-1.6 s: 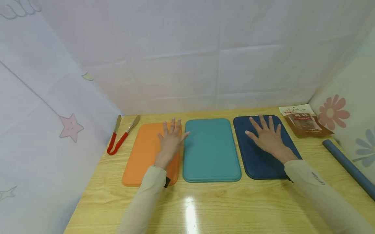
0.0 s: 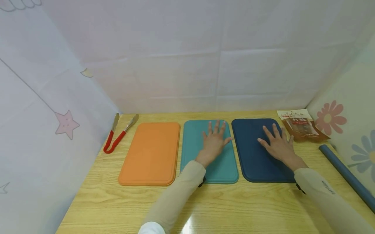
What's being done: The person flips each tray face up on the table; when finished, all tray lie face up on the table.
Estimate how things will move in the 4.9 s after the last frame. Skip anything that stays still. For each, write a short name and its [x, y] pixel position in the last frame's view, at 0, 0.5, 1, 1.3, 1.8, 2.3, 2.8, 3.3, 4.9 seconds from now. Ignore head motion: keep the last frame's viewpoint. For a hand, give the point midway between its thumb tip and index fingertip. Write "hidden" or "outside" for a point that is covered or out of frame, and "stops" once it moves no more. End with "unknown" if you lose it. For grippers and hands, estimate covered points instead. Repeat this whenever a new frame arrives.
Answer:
left hand: [224, 129] [239, 133] [251, 139] [252, 139] [247, 143] [245, 148] stops

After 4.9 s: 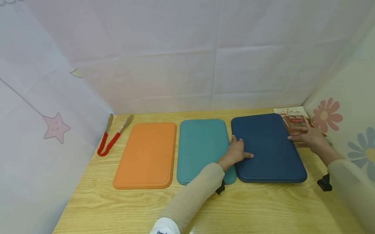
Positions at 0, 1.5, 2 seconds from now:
right hand: [286, 130] [288, 121] unknown

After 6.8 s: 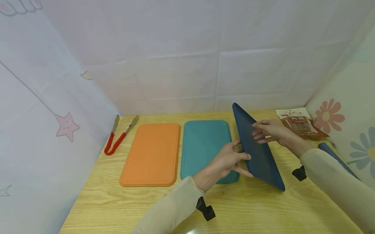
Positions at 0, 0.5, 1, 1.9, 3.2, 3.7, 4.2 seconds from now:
dark blue tray: [257, 147] [256, 148] [258, 151] [263, 151] [268, 145] stops
left hand: [243, 146] [238, 147] [233, 143] [231, 142] [235, 144] stops
right hand: [248, 126] [263, 141] [268, 149] [280, 146] [285, 136] unknown

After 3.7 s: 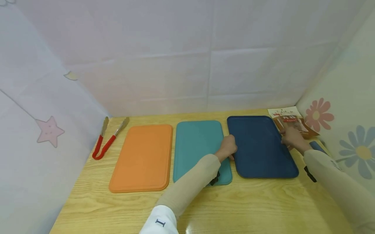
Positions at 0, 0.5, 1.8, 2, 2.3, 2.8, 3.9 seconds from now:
left hand: [229, 147] [228, 147] [177, 150] [179, 151] [180, 151] [179, 149] [186, 168]

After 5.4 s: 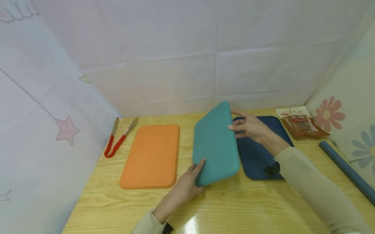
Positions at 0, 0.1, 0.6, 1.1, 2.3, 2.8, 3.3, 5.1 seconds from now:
teal tray: [215, 144] [215, 144] [213, 141] [211, 139] [207, 140] [205, 140] [204, 143] [210, 146]
left hand: [199, 173] [200, 173] [200, 173] [201, 172] [196, 154] [190, 152] [179, 150] [180, 145]
right hand: [225, 118] [224, 117] [218, 112] [211, 108] [198, 108] [215, 129] [220, 143] [229, 137]

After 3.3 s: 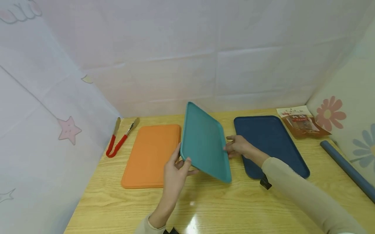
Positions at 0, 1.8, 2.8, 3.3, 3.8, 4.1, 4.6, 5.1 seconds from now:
teal tray: [205, 143] [212, 146] stops
left hand: [180, 150] [181, 145] [179, 148] [141, 148] [135, 153] stops
right hand: [221, 143] [230, 136] [226, 138] [200, 136] [169, 143] [167, 154] [167, 147] [169, 143]

